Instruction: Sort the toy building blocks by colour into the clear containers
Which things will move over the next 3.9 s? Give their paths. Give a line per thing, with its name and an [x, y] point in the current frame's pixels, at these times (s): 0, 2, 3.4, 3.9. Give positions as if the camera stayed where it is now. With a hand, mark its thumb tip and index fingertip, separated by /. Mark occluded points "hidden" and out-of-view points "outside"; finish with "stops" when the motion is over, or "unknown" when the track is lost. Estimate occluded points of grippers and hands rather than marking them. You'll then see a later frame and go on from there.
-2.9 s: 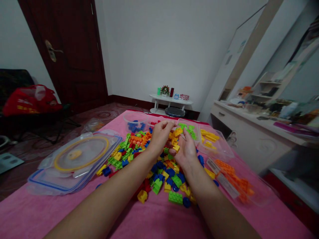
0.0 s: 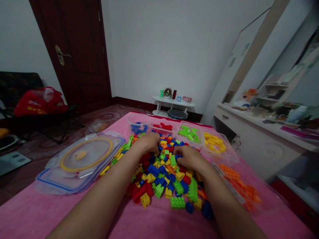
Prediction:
left hand: [157, 152]/[158, 148] [145, 108]/[142, 108] [169, 143]/[170, 143] [168, 132]/[169, 133]
right hand: [181, 160]/[175, 154] [185, 132]/[184, 128] [186, 152]/[181, 147] [168, 146]/[165, 145]

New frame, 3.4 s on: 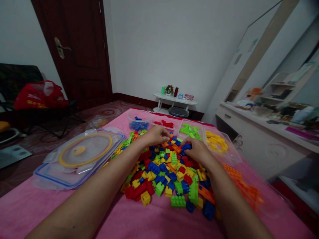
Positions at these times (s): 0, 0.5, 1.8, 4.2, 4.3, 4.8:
handful of blue blocks: hidden [163, 137] hidden [172, 142] [171, 142] [165, 132]
left hand: [171, 141]/[172, 141] [169, 130]/[170, 131] unknown
right hand: [187, 150]/[182, 145] [170, 144]/[167, 142] [184, 139]/[182, 135] [181, 136]/[179, 131] [178, 137]/[176, 131] [188, 125]/[187, 123]

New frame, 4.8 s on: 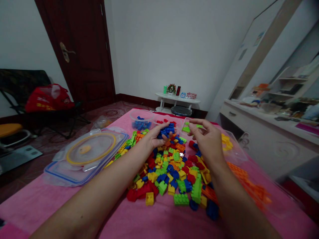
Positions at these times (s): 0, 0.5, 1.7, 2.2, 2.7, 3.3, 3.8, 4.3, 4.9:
handful of blue blocks: [167, 131] [141, 114] [142, 122] hidden hidden hidden hidden hidden hidden
handful of red blocks: hidden hidden hidden [187, 148] [184, 146] [183, 141] [196, 140] [188, 151] [181, 142]
left hand: [168, 123]/[171, 127] [146, 101]/[143, 103] [159, 147]/[161, 142] [161, 148]/[163, 145] [165, 146]/[166, 144] [179, 138]/[184, 132] [161, 155]/[163, 149] [152, 165]/[153, 158] [177, 137]/[179, 136]
right hand: [189, 123]/[189, 121] [196, 122]/[194, 121] [188, 152]/[187, 146] [186, 154]/[186, 145] [181, 151]/[181, 145] [182, 130]/[178, 131] [189, 129]/[187, 130] [182, 157]/[183, 156] [191, 129]/[192, 133]

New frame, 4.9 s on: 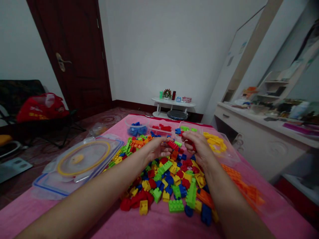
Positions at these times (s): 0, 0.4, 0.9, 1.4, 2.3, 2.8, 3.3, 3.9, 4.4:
handful of red blocks: [173, 147] [165, 150] [166, 148] [167, 147] [159, 146] [158, 133] [165, 128] hidden hidden
left hand: [170, 141]/[173, 140] [170, 139]/[172, 143] [170, 135]/[171, 136] [165, 136]/[175, 141] [161, 132]/[169, 140] [158, 124]/[164, 126] unknown
right hand: [183, 134]/[184, 137] [178, 139]/[177, 140] [178, 136]/[179, 140] [186, 125]/[170, 132] [165, 143]/[165, 147] [197, 121]/[193, 125] [196, 129]/[194, 131] [186, 151]/[184, 151] [182, 155]/[181, 150]

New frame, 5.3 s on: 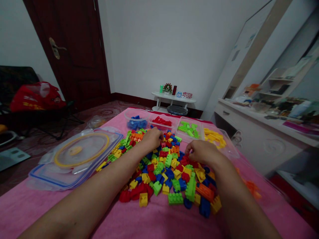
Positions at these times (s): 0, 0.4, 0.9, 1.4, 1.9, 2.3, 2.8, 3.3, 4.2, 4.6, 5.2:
handful of red blocks: hidden hidden [178, 134] [165, 142] [169, 141] [162, 136] [162, 136] [163, 136] [173, 141] [169, 143] [166, 138]
left hand: [161, 140]/[163, 139] [160, 138]/[162, 138] [171, 129]/[177, 138] [171, 130]/[177, 139] [173, 126]/[181, 136] [167, 126]/[172, 129] [165, 127]/[171, 130] [164, 127]/[170, 131] [173, 140]/[179, 135] [173, 141]/[179, 136] [170, 142]/[172, 141]
right hand: [192, 155]/[187, 155] [187, 156]/[182, 153] [181, 138]/[178, 129] [181, 134]/[177, 131] [177, 129]/[175, 126] [187, 173]/[180, 167] [183, 170]/[179, 171] [187, 164]/[183, 157] [179, 146]/[173, 136] [183, 143]/[179, 143] [176, 154]/[171, 147]

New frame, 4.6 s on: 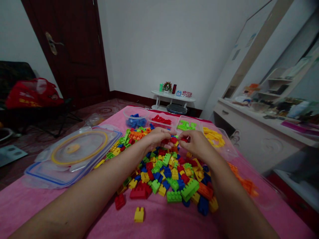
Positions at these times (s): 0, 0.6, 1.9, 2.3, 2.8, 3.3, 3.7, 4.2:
handful of red blocks: [168, 141] [165, 137] [169, 140] [171, 145] [169, 141] [169, 139] [170, 139] [175, 139]
left hand: [172, 139]/[178, 135] [169, 140]/[171, 139] [177, 149]/[178, 145] [178, 154]/[177, 146] [170, 123]/[179, 135] [171, 131]/[176, 131] stops
right hand: [182, 142]/[178, 142] [175, 152]/[170, 146] [180, 143]/[180, 145] [184, 137]/[188, 141] [179, 131]/[178, 132] [175, 139]/[173, 134] [176, 138]/[175, 137] [170, 140]/[171, 138]

